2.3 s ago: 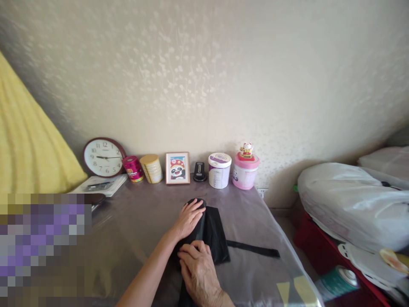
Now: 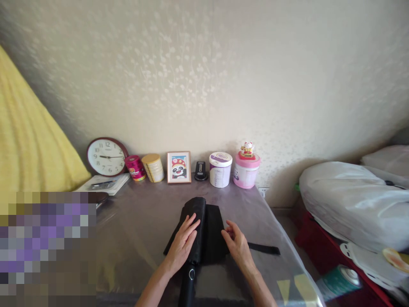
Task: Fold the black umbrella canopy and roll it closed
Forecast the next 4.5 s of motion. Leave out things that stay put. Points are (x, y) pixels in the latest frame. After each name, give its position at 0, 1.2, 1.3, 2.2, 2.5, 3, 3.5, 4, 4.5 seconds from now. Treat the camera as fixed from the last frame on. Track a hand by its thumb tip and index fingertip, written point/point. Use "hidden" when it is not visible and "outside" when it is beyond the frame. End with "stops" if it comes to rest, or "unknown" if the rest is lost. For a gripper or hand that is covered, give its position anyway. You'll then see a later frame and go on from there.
left hand: (196, 231)/(201, 220) (190, 233)/(191, 216) (189, 232)/(191, 215) (190, 224)/(195, 212) (211, 228)/(217, 233) (197, 204)/(201, 199) (201, 225)/(207, 222) (194, 235)/(196, 219) (192, 235)/(195, 220)
right hand: (224, 230)/(225, 222) (192, 244)/(189, 231) (191, 245)/(188, 234) (183, 255)/(180, 248) (184, 255)/(181, 245) (183, 254)/(180, 251) (182, 258)/(179, 257) (220, 236)/(217, 226) (209, 246)/(215, 227)

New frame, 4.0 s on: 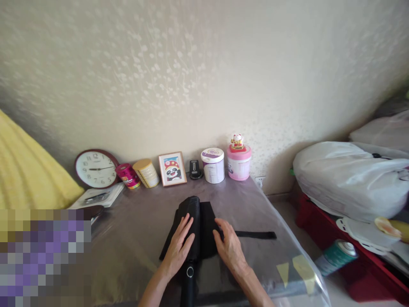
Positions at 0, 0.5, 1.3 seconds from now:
right hand: (218, 231)/(214, 221) (208, 243)/(213, 223) (199, 248)/(192, 234)

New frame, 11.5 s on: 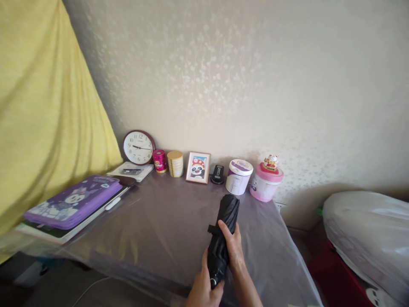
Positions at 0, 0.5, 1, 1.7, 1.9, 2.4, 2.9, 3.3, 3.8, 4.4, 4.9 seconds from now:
black folding umbrella: (222, 236) (222, 236) (219, 236) (219, 240) (216, 240) (217, 241) (223, 240) (213, 232) (208, 231) (203, 235) (200, 234)
left hand: (224, 280)/(210, 248) (224, 278)/(210, 244) (226, 258)/(212, 226) (219, 264)/(210, 234) (221, 257)/(214, 231) (212, 242)/(220, 253) (209, 278)/(205, 239) (194, 263)/(200, 235) (194, 261)/(195, 233) (194, 248)/(192, 253) (179, 275)/(186, 241)
right hand: (221, 221)/(224, 219) (221, 222)/(227, 218) (216, 223)/(225, 216) (212, 221)/(234, 210) (214, 217)/(233, 208) (229, 218)/(211, 222) (233, 218)/(220, 221) (231, 221)/(228, 218) (228, 223)/(224, 222) (245, 226)/(243, 224) (245, 228)/(243, 227)

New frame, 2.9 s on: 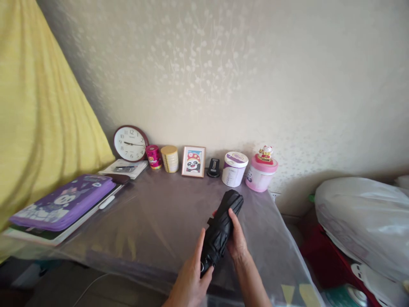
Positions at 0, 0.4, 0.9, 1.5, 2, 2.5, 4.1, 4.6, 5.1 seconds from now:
black folding umbrella: (219, 230) (210, 224) (205, 223) (200, 227) (197, 226) (193, 224) (206, 215) (181, 234) (178, 222)
left hand: (207, 267)/(202, 231) (192, 254)/(197, 228) (191, 252)/(192, 225) (191, 240)/(190, 245) (178, 266)/(183, 234) (175, 254)/(168, 228) (181, 276)/(180, 286) (162, 278)/(163, 290) (168, 255)/(170, 263)
right hand: (229, 210)/(217, 213) (227, 212)/(224, 209) (224, 215)/(221, 214) (241, 216)/(239, 215) (241, 218)/(240, 217) (242, 220)/(239, 219) unknown

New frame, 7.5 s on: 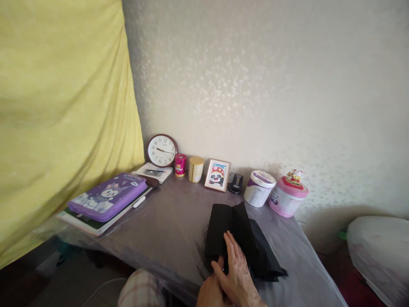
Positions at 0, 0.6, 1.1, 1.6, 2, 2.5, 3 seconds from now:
left hand: (234, 295)/(226, 259) (229, 299)/(217, 259) (228, 298)/(211, 257) (217, 258)/(222, 260) (232, 242)/(235, 232) (226, 236)/(229, 228) (227, 251)/(228, 236)
right hand: (219, 259)/(225, 234) (229, 258)/(225, 232) (213, 251)/(212, 235) (217, 260)/(209, 251) (221, 269)/(211, 259) (221, 267)/(211, 261) (251, 272)/(264, 248)

